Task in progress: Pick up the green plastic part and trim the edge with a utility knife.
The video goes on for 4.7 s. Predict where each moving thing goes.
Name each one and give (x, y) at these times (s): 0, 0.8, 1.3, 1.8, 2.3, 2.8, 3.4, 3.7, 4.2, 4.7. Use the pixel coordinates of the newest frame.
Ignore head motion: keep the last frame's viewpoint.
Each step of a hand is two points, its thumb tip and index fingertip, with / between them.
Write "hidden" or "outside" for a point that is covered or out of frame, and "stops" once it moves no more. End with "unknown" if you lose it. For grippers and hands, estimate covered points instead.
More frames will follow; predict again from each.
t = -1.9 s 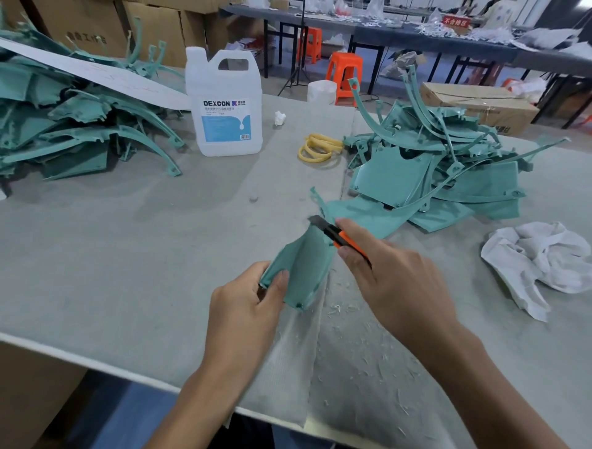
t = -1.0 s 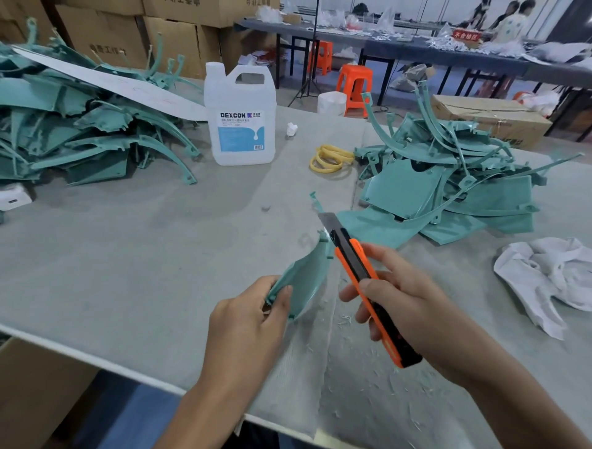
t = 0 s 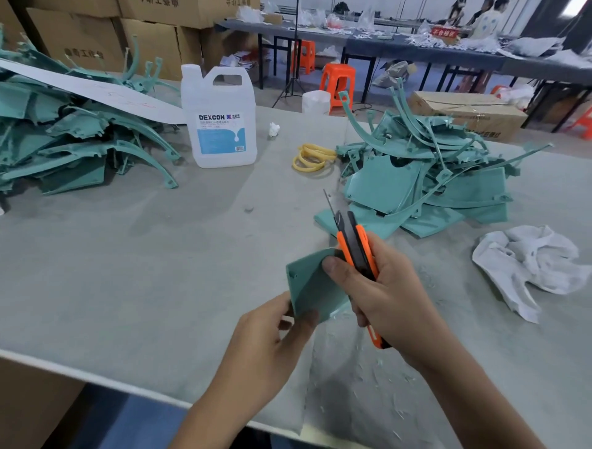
green plastic part with curved arm: (314, 285) (326, 261) (311, 283) (303, 284) (318, 262) (326, 273) (327, 289) (329, 317) (328, 289) (337, 286)
orange and black utility knife: (359, 259) (331, 287) (359, 263) (345, 281) (338, 289) (392, 248) (375, 239) (326, 268) (373, 236) (408, 211)
left hand: (314, 310)/(322, 299) (313, 295)/(315, 303) (299, 305)/(299, 312) (305, 301)/(309, 311) (308, 297)/(307, 299) (296, 270)/(308, 265) (298, 282)/(318, 269) (308, 282)/(329, 277) (300, 292)/(324, 278) (311, 292)/(323, 275)
right hand: (328, 259)/(344, 270) (321, 301)/(315, 265) (349, 268)/(342, 240) (335, 290)/(330, 253) (330, 294)/(325, 259) (357, 262)/(379, 240) (366, 239)/(364, 239) (320, 281)/(312, 246) (361, 242)/(357, 231) (399, 212)/(398, 205)

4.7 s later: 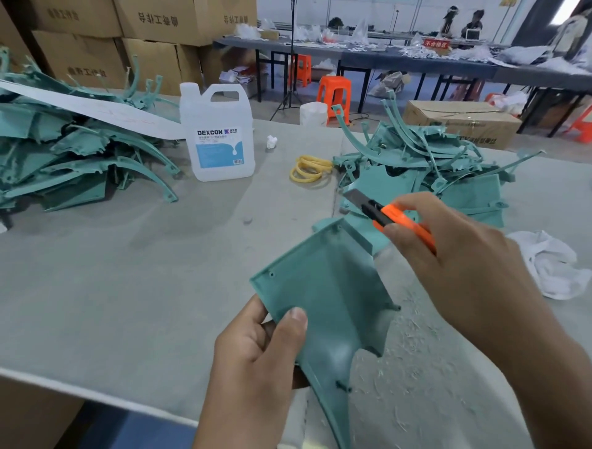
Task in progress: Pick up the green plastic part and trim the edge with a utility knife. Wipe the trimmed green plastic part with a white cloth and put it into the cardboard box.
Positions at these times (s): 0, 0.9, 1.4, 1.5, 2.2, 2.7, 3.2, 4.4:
green plastic part with curved arm: (331, 296) (335, 293) (326, 269) (323, 282) (307, 304) (307, 306) (277, 317) (290, 273)
orange and black utility knife: (398, 220) (421, 213) (431, 292) (425, 297) (491, 344) stops
white cloth: (550, 264) (550, 264) (550, 264) (550, 264) (550, 264) (516, 267) (316, 290) (344, 232)
left hand: (306, 303)/(316, 286) (297, 312)/(317, 280) (284, 294)/(314, 269) (278, 305)/(313, 285) (270, 292)/(281, 296) (267, 291)/(282, 293) (266, 295)/(286, 288) (254, 274)/(281, 275)
right hand: (390, 222)/(390, 214) (412, 218)/(403, 212) (424, 226)/(376, 253) (375, 270)/(369, 269) (440, 285)/(445, 283) (500, 258)/(508, 264) (288, 319)/(297, 284) (326, 275)/(330, 243)

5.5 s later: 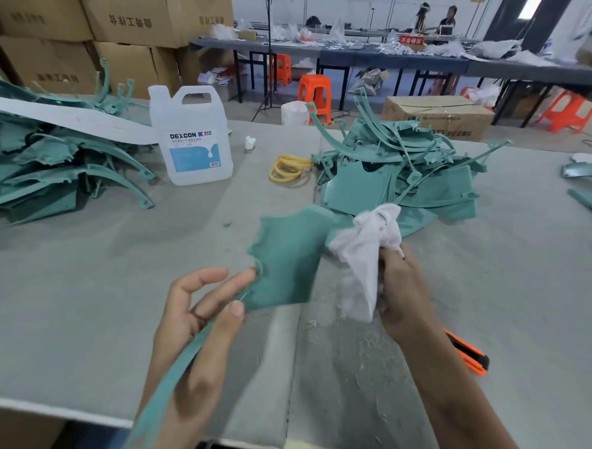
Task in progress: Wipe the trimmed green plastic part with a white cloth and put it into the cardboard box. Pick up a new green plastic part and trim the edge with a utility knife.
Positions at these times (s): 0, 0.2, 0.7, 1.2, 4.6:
green plastic part with curved arm: (282, 261) (300, 292) (306, 284) (317, 313) hidden
white cloth: (365, 250) (352, 259) (348, 232) (282, 272) hidden
left hand: (241, 305)/(232, 287) (255, 327)/(263, 310) (272, 346)/(288, 311) (295, 325)/(309, 304) unknown
right hand: (374, 247)/(365, 243) (348, 235)/(330, 249) (356, 241)/(353, 221) (295, 243)/(288, 240) unknown

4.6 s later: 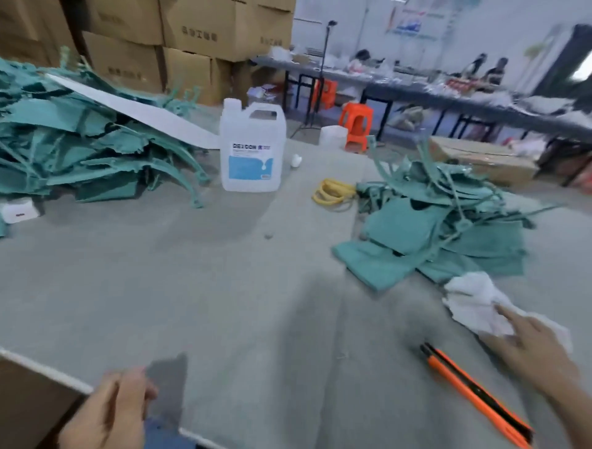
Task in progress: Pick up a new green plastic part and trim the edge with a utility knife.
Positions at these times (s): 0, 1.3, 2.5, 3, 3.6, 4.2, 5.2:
orange and black utility knife: (476, 393) (476, 393) (477, 385) (464, 339) (411, 291) (392, 318) (423, 324)
green plastic part with curved arm: (381, 262) (366, 343) (287, 356) (327, 379) (347, 362) (349, 357) (345, 352)

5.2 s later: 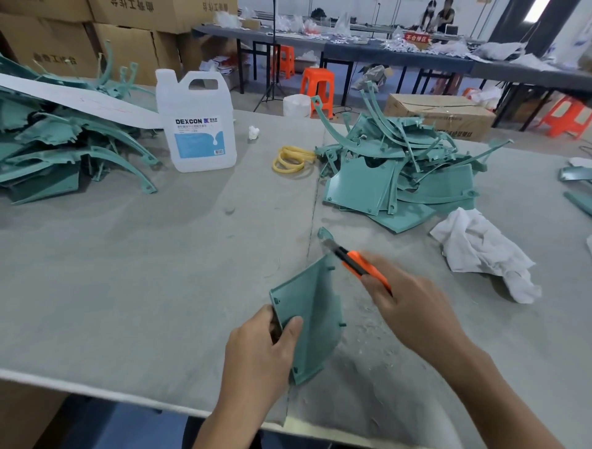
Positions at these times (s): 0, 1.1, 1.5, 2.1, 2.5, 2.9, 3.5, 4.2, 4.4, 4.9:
orange and black utility knife: (363, 268) (337, 285) (338, 316) (343, 256) (331, 237) (307, 265) (310, 200) (292, 270) (318, 227) (361, 219)
green plastic part with curved arm: (311, 310) (288, 286) (285, 304) (283, 294) (262, 299) (254, 298) (262, 299) (255, 302) (261, 298) (309, 318)
left hand: (297, 314)/(290, 323) (274, 310)/(278, 299) (291, 311)/(289, 296) (281, 307)/(285, 299) (256, 309)/(258, 322) (251, 304)/(254, 316) (258, 303)/(253, 302) (257, 300)/(252, 305) (264, 301)/(258, 303) (289, 361)/(293, 320)
right hand: (366, 273)/(354, 247) (340, 296)/(322, 270) (346, 336)/(326, 289) (345, 264)/(336, 233) (334, 248)/(325, 229) (316, 277)/(301, 249) (316, 207)/(305, 200) (306, 288)/(290, 255) (327, 234)/(316, 217) (352, 201)/(348, 225)

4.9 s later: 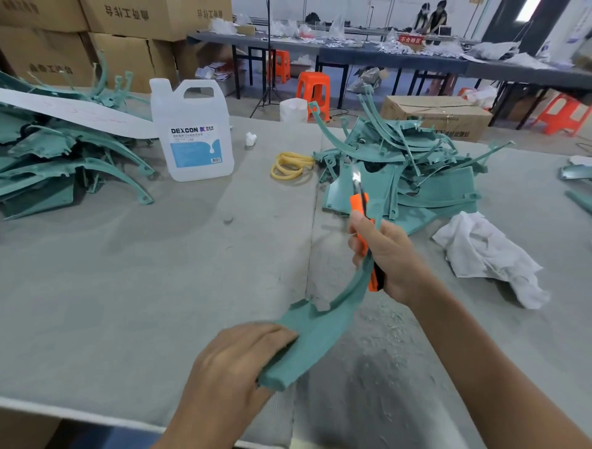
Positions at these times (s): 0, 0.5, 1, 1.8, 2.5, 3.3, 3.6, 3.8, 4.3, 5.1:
orange and black utility knife: (364, 231) (398, 209) (347, 308) (324, 243) (321, 305) (328, 245) (373, 240) (375, 246) (360, 288) (360, 307)
green plastic part with curved arm: (313, 333) (346, 368) (295, 350) (293, 348) (293, 351) (291, 355) (290, 370) (281, 363) (201, 381) (192, 345)
left hand: (293, 380)/(296, 336) (323, 360)/(332, 343) (277, 349)/(268, 321) (275, 351)/(274, 315) (275, 350)/(274, 315) (273, 354)/(271, 315) (270, 356)/(273, 303) (249, 341)/(261, 299) (324, 324)/(306, 327) (331, 316)/(320, 315)
right hand: (354, 210)/(350, 234) (428, 169)/(374, 207) (354, 318)/(343, 298) (338, 246)/(329, 235) (330, 310)/(320, 294) (333, 249)/(332, 240) (340, 235)/(351, 241) (341, 240)/(347, 253) (325, 283)/(337, 293) (360, 309)/(357, 292)

